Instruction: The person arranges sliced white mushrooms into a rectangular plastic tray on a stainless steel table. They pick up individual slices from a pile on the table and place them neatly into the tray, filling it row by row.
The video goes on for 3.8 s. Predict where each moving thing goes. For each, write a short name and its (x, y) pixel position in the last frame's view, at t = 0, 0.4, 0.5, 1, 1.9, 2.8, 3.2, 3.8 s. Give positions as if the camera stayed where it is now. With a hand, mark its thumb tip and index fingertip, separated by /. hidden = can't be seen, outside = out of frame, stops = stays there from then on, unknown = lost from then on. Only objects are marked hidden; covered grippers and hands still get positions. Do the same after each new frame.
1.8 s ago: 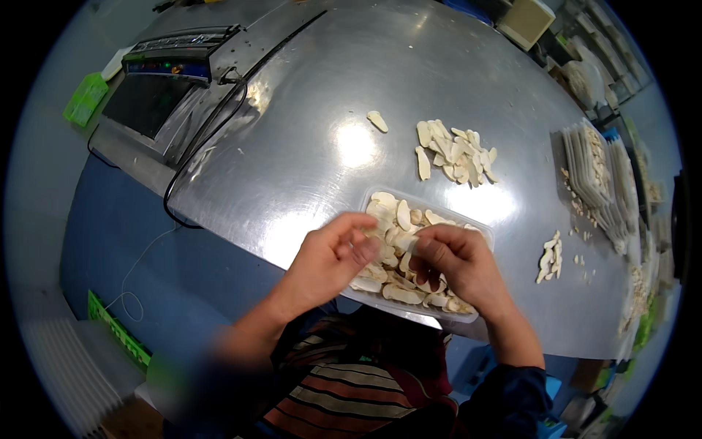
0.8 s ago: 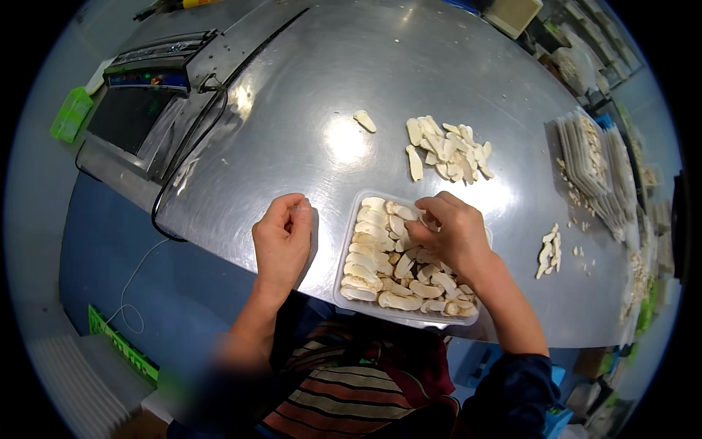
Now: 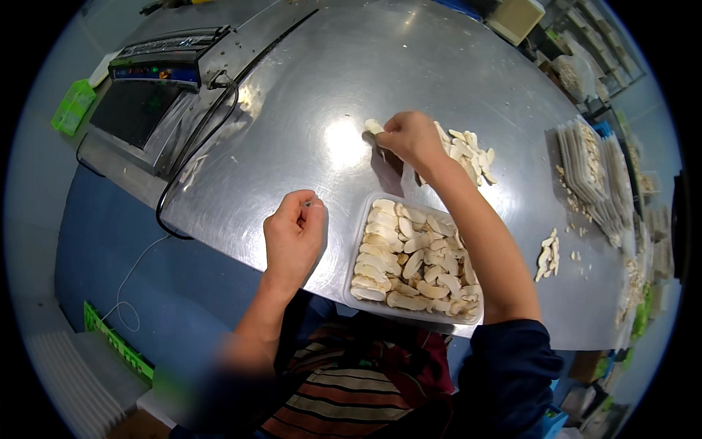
white mushroom slice: (374, 127) (410, 220) (409, 219) (405, 224) stops
white mushroom slice: hidden hidden hidden hidden (415, 134) (409, 251) (407, 236) (404, 236)
left hand: (318, 202)/(315, 199) (316, 199)/(314, 197) (316, 199)/(313, 196) (316, 199)/(313, 196) (320, 202)/(317, 198) (352, 231)/(355, 233) (309, 207)/(311, 207) (313, 207)/(312, 204)
right hand: (380, 139)/(389, 136) (422, 231)/(425, 219) (418, 233)/(422, 221) (455, 167)/(463, 160) (423, 144)/(429, 144) (422, 260)/(426, 250) (423, 239)/(427, 225) (425, 139)/(434, 138)

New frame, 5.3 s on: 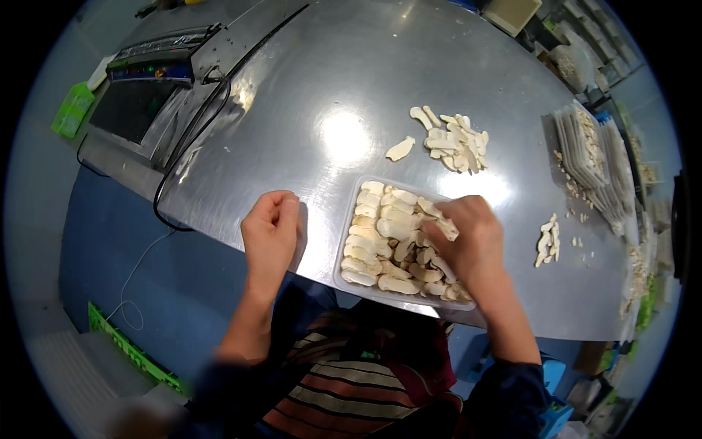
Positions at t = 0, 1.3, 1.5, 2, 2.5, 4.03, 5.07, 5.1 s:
left hand: (294, 199)/(298, 202) (290, 187)/(292, 185) stops
right hand: (433, 220)/(441, 204) (410, 247)/(413, 240) (421, 243)/(427, 233) (426, 216)/(432, 201) (399, 246)/(408, 242) (398, 237)/(402, 226) (473, 178)/(472, 174) (468, 179)/(465, 173)

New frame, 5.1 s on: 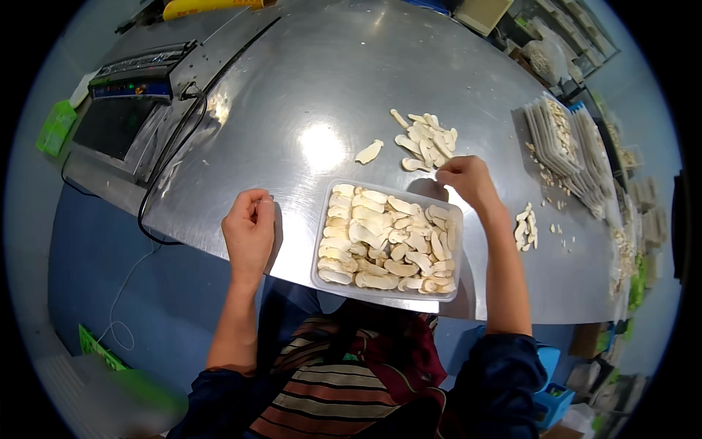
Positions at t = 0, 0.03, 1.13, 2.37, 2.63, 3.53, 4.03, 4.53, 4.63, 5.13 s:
white mushroom slice: (415, 165) (415, 165) (383, 261) (365, 248) stops
white mushroom slice: hidden hidden hidden hidden hidden hidden (427, 134) (360, 296) (359, 296) (363, 262)
left hand: (267, 199)/(268, 197) (267, 199)/(268, 197) (325, 257)/(327, 251) (266, 212)/(269, 212) (265, 200)/(266, 199) (265, 202)/(266, 200) (268, 203)/(267, 200) (350, 295)/(348, 302) (350, 293)/(347, 301) (314, 255)/(317, 255)
right hand: (443, 174)/(442, 171) (438, 176)/(435, 170) (407, 252)/(403, 253) (411, 249)/(419, 236) (442, 171)/(444, 163) (431, 143)/(439, 155) (437, 150)/(442, 157) (379, 309)/(384, 292) (378, 307)/(381, 289) (383, 271)/(386, 262)

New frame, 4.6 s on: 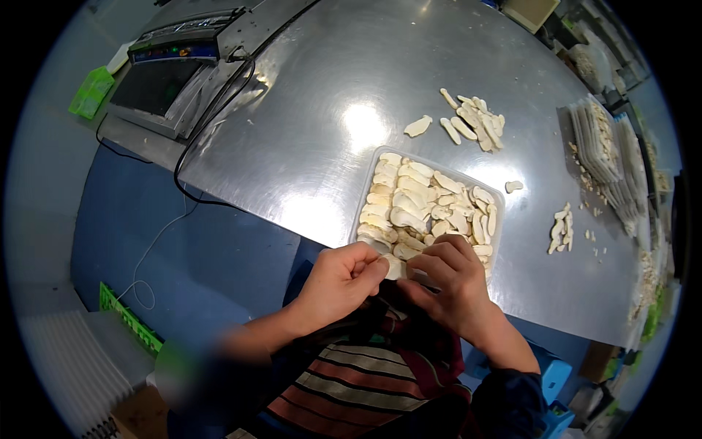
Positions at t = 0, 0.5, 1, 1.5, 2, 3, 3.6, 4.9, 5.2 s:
white mushroom slice: (395, 267) (402, 233) stops
white mushroom slice: hidden hidden hidden hidden hidden (484, 115) (398, 270) (392, 240) (392, 240)
left hand: (385, 264)/(381, 273) (353, 221)/(356, 222) (303, 174)/(304, 175) (301, 172)/(300, 173) (302, 175)/(301, 176) (305, 173)/(304, 171) (387, 268)/(385, 274) (308, 169)/(307, 166) (312, 170)/(311, 166)
right hand: (411, 282)/(418, 263) (421, 247)/(425, 236) (485, 189)/(490, 179) (501, 154)/(502, 148) (497, 159)/(503, 161) (485, 121)/(486, 122) (408, 282)/(416, 265) (514, 196)/(517, 193) (513, 211)/(518, 210)

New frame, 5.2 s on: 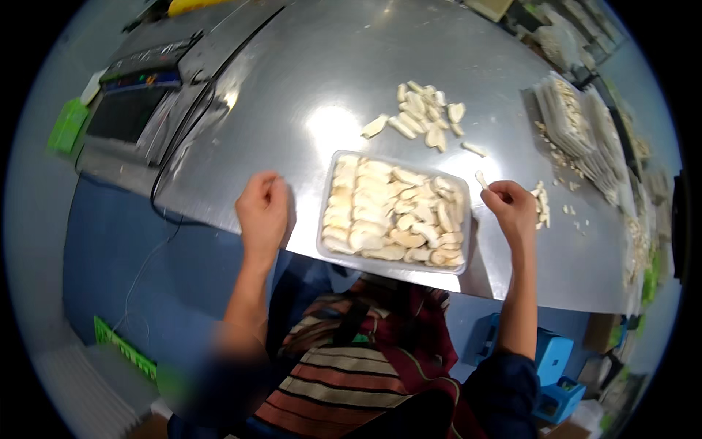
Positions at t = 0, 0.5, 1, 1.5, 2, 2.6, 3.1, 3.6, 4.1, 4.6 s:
clear rectangular plastic tray of mushroom slices: (395, 214) (395, 214) (395, 214) (391, 213) (383, 212) stops
tapered white mushroom slice: (374, 126) (374, 126) (374, 126) (374, 126) (374, 126) (374, 126) (374, 126) (372, 131) (390, 125) (397, 180)
white mushroom slice: (482, 180) (362, 249) (355, 247) stops
long white mushroom slice: (401, 127) (401, 127) (401, 127) (401, 127) (401, 127) (406, 134) (395, 162) (388, 163) stops
left hand: (279, 181)/(278, 177) (281, 181)/(279, 176) (308, 206)/(310, 202) (320, 203)/(319, 197) (316, 203)/(315, 197) (298, 189)/(297, 182) unknown
right hand: (483, 196)/(488, 194) (383, 258)/(387, 248) (476, 187)/(478, 185) (442, 146)/(450, 150) (413, 144)/(417, 136) (417, 149)/(423, 143) (411, 181)/(414, 171) (374, 131)/(398, 139) (400, 141)/(411, 136) (409, 193)/(414, 178)

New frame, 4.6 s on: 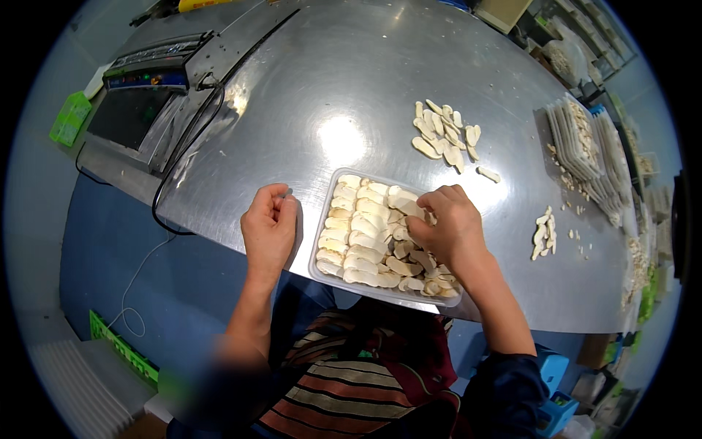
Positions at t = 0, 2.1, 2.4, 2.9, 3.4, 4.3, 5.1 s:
long white mushroom slice: (426, 147) (397, 218) (397, 218) hidden hidden hidden hidden
white mushroom slice: hidden (431, 164) (433, 161) (401, 222) (395, 229) stops
white mushroom slice: hidden (418, 130) (418, 130) (418, 130) (418, 130) (399, 213) (395, 241)
right hand: (418, 219)/(424, 203) (415, 217)/(423, 205) (438, 177)/(453, 183) (419, 237)/(424, 226) (413, 240)/(421, 234) (418, 221)/(422, 218) (446, 160)/(449, 156)

